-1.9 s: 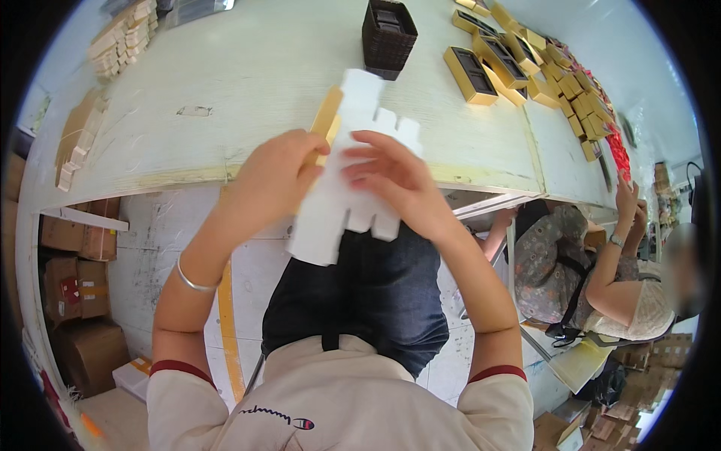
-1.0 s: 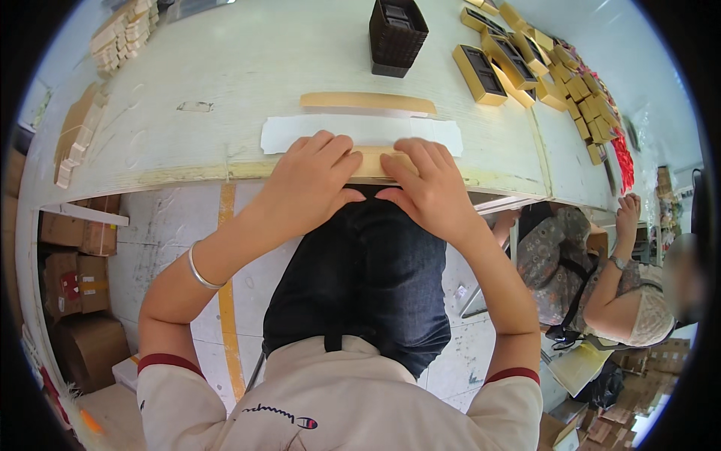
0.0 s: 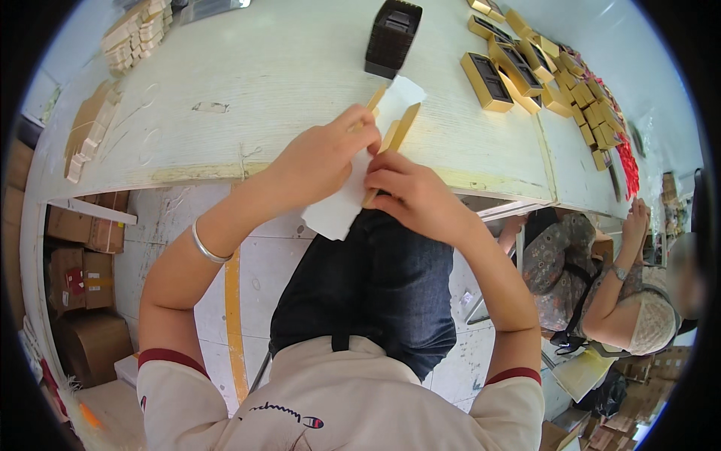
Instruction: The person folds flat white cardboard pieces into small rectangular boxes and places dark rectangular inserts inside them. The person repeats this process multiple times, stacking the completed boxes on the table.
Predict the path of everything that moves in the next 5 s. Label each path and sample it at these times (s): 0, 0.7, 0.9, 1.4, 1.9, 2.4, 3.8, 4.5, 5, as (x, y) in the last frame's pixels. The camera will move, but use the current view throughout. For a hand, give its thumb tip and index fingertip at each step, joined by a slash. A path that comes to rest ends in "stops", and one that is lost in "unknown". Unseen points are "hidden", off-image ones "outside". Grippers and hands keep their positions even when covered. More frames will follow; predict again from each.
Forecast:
gold and white cardboard box: (372, 152) (383, 144) (380, 141) (385, 133) (379, 139) (387, 120) (377, 129) (378, 126) (383, 122)
left hand: (339, 155)/(364, 148) (379, 191)/(379, 175) (374, 187)/(373, 178) (380, 165)/(381, 144) (381, 188)/(372, 178) (358, 149)/(373, 123) (378, 178)/(374, 168) (380, 151)/(376, 119) (373, 172)/(369, 157)
right hand: (371, 204)/(371, 186) (379, 181)/(378, 145) (394, 216)/(379, 160) (392, 167)/(393, 156) (388, 183)/(382, 170) (406, 160)/(408, 154) (397, 189)/(396, 165) (395, 160)/(390, 145) (391, 168)/(385, 163)

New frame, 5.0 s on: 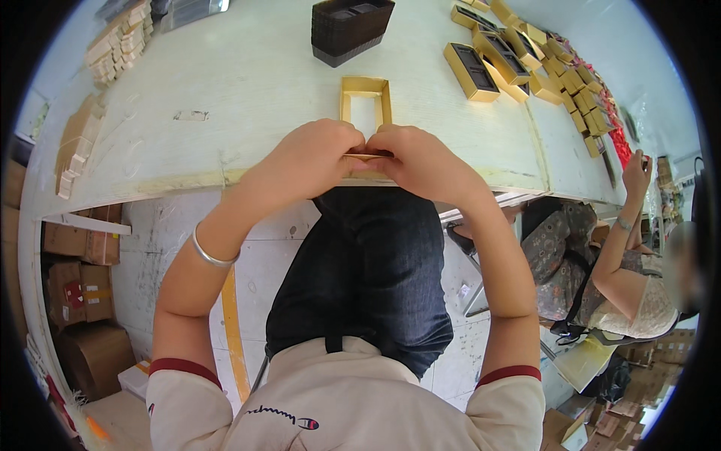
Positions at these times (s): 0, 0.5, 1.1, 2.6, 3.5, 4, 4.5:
gold and white cardboard box: (366, 118) (387, 132) (371, 135) (371, 159) (369, 145) (359, 162) (447, 64)
stack of dark plastic inserts: (350, 30) (350, 30) (341, 17) (340, 26) stops
dark plastic insert: hidden hidden hidden (378, 142) (372, 129) (363, 147) (451, 56)
dark plastic insert: hidden hidden (328, 50) (294, 76) stops
left hand: (358, 170)/(354, 155) (339, 161)/(367, 96) (354, 163)/(351, 110) (368, 177)/(372, 104) (361, 153)/(370, 110) (339, 171)/(351, 118) (324, 152)/(309, 123)
right hand: (376, 165)/(370, 160) (429, 113)/(401, 104) (337, 19)/(353, 14) (418, 169)/(404, 136) (399, 170)/(395, 145) (391, 185)/(393, 161) (451, 88)/(473, 70)

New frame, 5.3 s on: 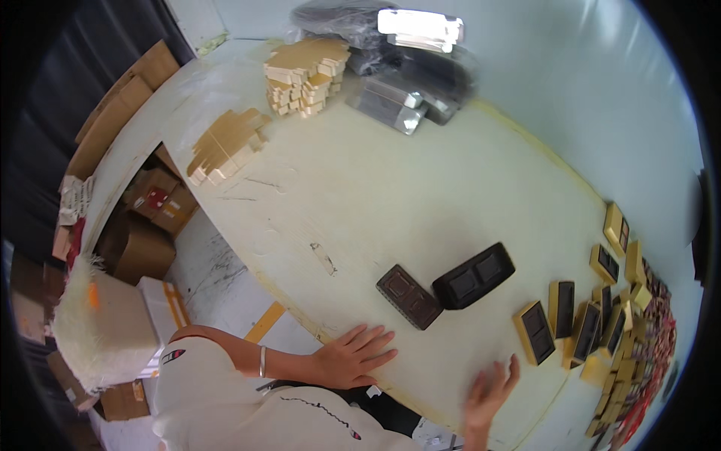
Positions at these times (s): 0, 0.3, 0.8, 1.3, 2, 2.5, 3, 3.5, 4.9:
bundle of flat cardboard blanks: (229, 145) (229, 145) (229, 145) (254, 162) (238, 150) (241, 183) (267, 235) (269, 260) (308, 200)
thin rubber band: hidden hidden hidden hidden (219, 167) (210, 199) (258, 248) (292, 280) (240, 267)
left hand: (376, 382)/(396, 350) (379, 373)/(397, 344) (286, 211)/(286, 194) (233, 148)/(224, 145) (197, 160)/(199, 131) (169, 187)/(204, 153) (229, 246)/(269, 215) (249, 260)/(269, 229) (290, 141)/(307, 154)
right hand: (482, 376)/(496, 364) (473, 365)/(485, 352) (448, 351)/(453, 336) (260, 187)/(285, 176) (257, 179)/(269, 179) (271, 221)/(297, 216) (242, 274)/(253, 280) (293, 294)/(298, 292) (200, 274)/(201, 280)

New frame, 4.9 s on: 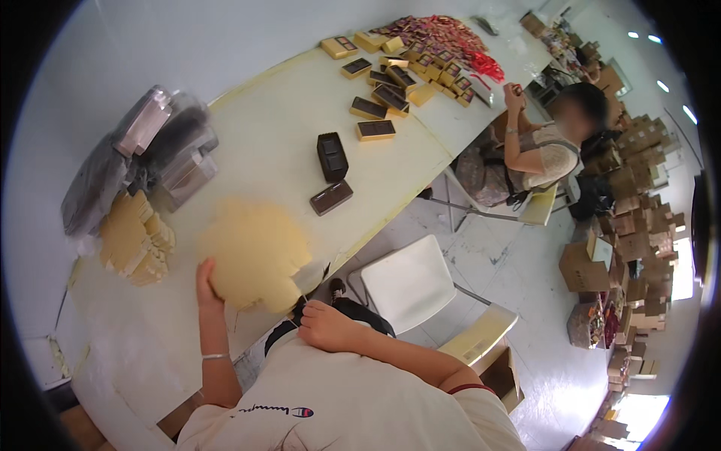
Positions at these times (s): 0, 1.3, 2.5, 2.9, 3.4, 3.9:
bundle of flat cardboard blanks: (256, 254) (175, 282) (380, 172) (374, 166) stops
white folding chair: (411, 284) (411, 284) (411, 284) (424, 282) (429, 286) (435, 252)
left hand: (209, 258)/(220, 251) (132, 309)/(141, 285) (391, 214)/(402, 194) (387, 206)/(399, 185) (434, 232)/(448, 209) (329, 174)/(332, 143)
right hand: (309, 333)/(313, 332) (277, 283)/(268, 290) (436, 125)/(434, 124) (423, 317)/(423, 320) (403, 327)/(402, 328) (417, 264)/(416, 263)

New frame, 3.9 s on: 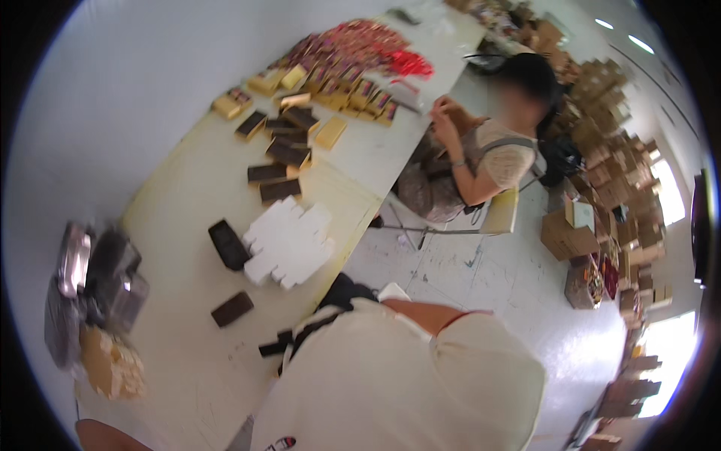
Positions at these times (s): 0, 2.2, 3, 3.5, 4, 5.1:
bundle of flat cardboard blanks: (287, 241) (287, 241) (287, 241) (287, 241) (287, 241) (270, 241)
left hand: (211, 327)/(202, 292) (223, 343)/(194, 345) (193, 358)/(170, 368) (194, 362)/(173, 373) (198, 397)/(183, 415) (294, 312)/(270, 311)

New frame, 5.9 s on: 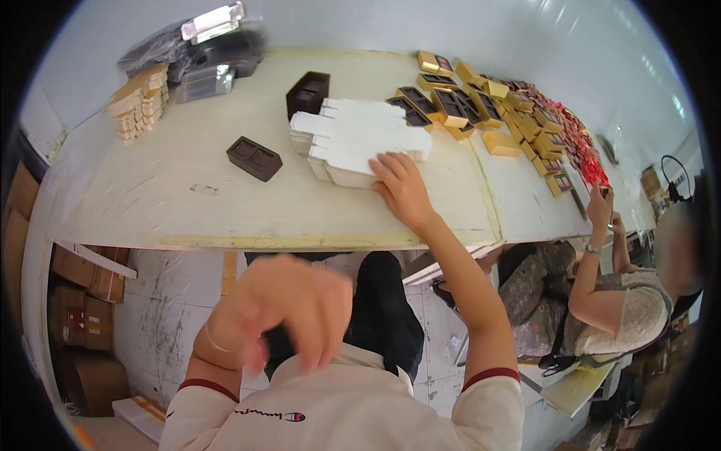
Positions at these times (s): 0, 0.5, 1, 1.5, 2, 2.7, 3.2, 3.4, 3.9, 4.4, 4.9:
bundle of flat cardboard blanks: (358, 139) (343, 105) stops
gold and white cardboard box: hidden hidden (378, 189) (356, 200) (358, 202) (348, 242) (351, 212) (350, 214) (345, 222) (341, 220) (350, 219)
left hand: (239, 374)/(298, 368) (371, 218)/(372, 235) (359, 234)/(355, 213) (357, 234)/(357, 219) (352, 229)/(344, 226) (342, 213)/(343, 213) (340, 249)/(333, 238) (347, 229)/(341, 222) (343, 247)/(336, 238) (319, 214)/(331, 197) (328, 251)/(340, 237)
right hand: (376, 184)/(373, 161) (357, 142)/(354, 124) (412, 225)/(407, 210) (382, 242)/(380, 225) (380, 232)/(381, 228) (393, 278)/(379, 252) (379, 248)/(377, 238) (375, 242)/(375, 224) (376, 240)/(372, 234) (382, 232)/(380, 229) (358, 254)/(368, 247)

